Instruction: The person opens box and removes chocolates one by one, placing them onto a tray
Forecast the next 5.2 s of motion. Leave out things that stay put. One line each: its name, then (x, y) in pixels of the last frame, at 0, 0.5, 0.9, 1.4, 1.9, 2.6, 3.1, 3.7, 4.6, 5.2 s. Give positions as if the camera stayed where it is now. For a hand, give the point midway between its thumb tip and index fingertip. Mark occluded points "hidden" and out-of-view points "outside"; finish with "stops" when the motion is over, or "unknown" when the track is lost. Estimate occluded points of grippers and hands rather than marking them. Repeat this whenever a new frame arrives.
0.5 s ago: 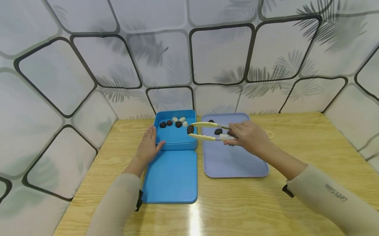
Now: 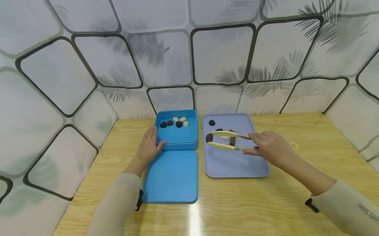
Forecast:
cream-tipped metal tongs: (236, 141) (243, 144) (244, 144) (246, 139) (241, 133) (224, 126) (209, 121) (196, 121) (187, 124) (190, 126)
dark oval chocolate: (209, 138) (220, 143) (222, 143) stops
right hand: (246, 144) (253, 146) (252, 147) (256, 143) (250, 137) (231, 131) (218, 128) (205, 128) (194, 128) (197, 131)

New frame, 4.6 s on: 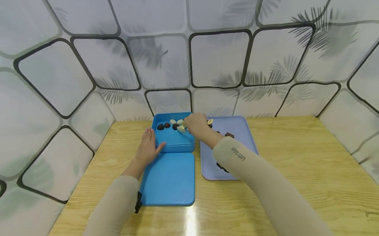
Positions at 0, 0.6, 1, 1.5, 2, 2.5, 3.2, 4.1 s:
cream-tipped metal tongs: (184, 127) (187, 128) (190, 127) (192, 128) (200, 129) (214, 136) (237, 144) (250, 154)
round white chocolate: (181, 127) (177, 130) (173, 128) (174, 128) (179, 127) (192, 135) (213, 140) (229, 150)
right hand: (192, 130) (194, 133) (197, 134) (201, 134) (211, 137) (226, 145) (249, 151) (263, 161)

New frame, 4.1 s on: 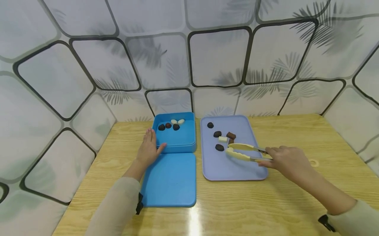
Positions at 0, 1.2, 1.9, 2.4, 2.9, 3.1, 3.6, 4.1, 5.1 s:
cream-tipped metal tongs: (252, 153) (251, 150) (246, 146) (240, 142) (230, 137) (224, 135) (209, 130) (197, 127) (185, 127)
right hand: (265, 161) (260, 154) (255, 150) (248, 145) (236, 141) (231, 139) (213, 134) (203, 134) (192, 131)

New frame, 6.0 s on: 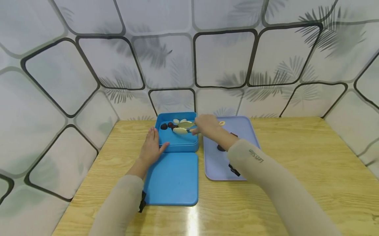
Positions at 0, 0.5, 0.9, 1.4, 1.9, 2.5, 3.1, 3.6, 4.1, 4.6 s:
cream-tipped metal tongs: (189, 128) (192, 126) (197, 126) (205, 125) (215, 126) (231, 131) (247, 136) (258, 139) (267, 143) (265, 151)
dark round chocolate: (175, 127) (174, 125) (177, 124) (182, 122) (190, 122) (204, 126) (220, 131) (231, 133) (240, 137) (240, 147)
right hand: (197, 133) (199, 133) (207, 134) (216, 133) (227, 134) (244, 141) (258, 147) (270, 149) (280, 154) (279, 161)

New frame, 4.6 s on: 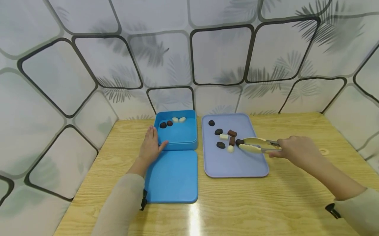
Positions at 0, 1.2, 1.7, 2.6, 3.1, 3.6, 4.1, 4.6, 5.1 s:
cream-tipped metal tongs: (264, 146) (263, 141) (259, 137) (238, 125) (222, 118) (208, 120) (198, 121) (189, 123) (184, 122)
right hand: (277, 155) (272, 149) (268, 144) (246, 131) (229, 126) (214, 127) (205, 129) (196, 129) (190, 130)

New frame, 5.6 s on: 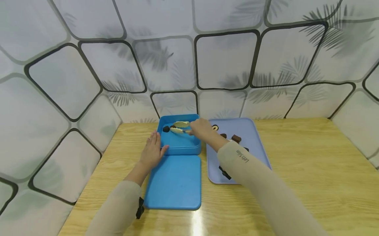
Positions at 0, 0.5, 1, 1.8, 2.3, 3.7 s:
cream-tipped metal tongs: (184, 128) (187, 130) (190, 130) (196, 134) (212, 146) (255, 168)
reddish-brown round chocolate: (173, 127) (174, 129) (171, 127) (171, 131) (184, 142) (227, 160)
right hand: (192, 134) (194, 136) (197, 134) (205, 137) (223, 149) (265, 173)

